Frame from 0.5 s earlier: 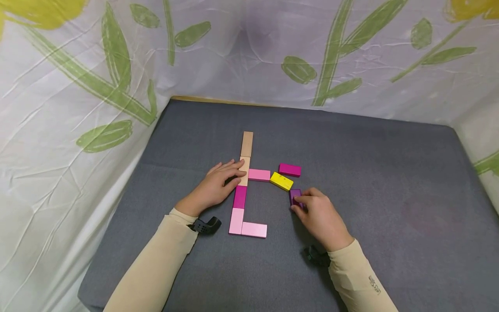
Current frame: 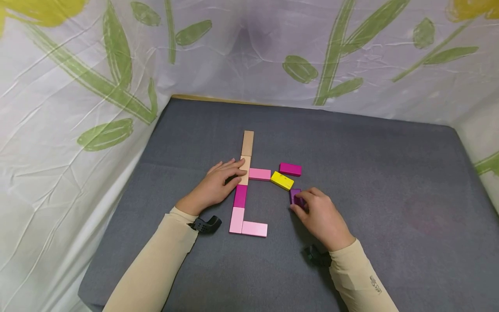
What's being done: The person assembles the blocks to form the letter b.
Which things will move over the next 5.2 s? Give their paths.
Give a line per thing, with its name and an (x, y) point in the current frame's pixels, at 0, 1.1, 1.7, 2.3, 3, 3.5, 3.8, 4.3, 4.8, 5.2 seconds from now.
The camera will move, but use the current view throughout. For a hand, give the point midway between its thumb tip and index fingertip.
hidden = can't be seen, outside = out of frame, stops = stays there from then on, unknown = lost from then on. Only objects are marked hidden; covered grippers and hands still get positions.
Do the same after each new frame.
magenta block: (291, 169) (290, 169) (294, 169) (300, 174) (313, 188) (316, 202) (318, 211) (314, 223) (302, 228) (289, 228)
right hand: (289, 202) (293, 169) (295, 173) (301, 178) (314, 194) (318, 206) (322, 217) (318, 229) (306, 232) (293, 231)

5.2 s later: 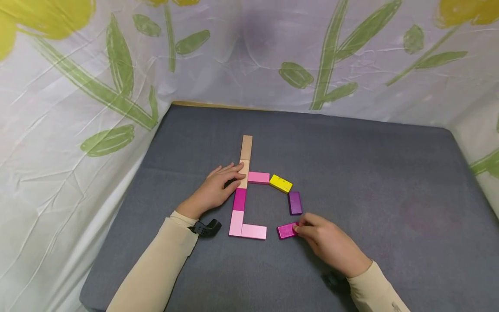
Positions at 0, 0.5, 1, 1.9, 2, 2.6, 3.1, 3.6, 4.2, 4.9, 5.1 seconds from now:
right hand: (292, 233) (286, 233) (283, 232) (292, 211) (294, 206) (291, 199) (289, 202) (289, 204) (289, 204) (286, 185) (281, 181)

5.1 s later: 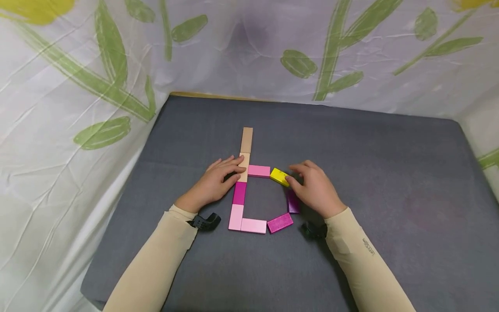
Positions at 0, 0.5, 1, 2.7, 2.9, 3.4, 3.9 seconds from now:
right hand: (282, 174) (279, 178) (280, 179) (283, 185) stops

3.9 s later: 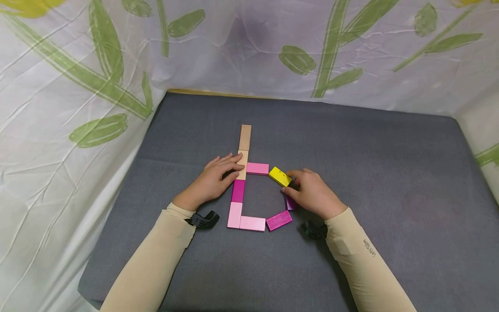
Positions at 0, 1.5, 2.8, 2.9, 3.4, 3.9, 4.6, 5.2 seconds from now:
right hand: (280, 183) (285, 186) (271, 223) (271, 222) (272, 222) (274, 210) (291, 194) (291, 194)

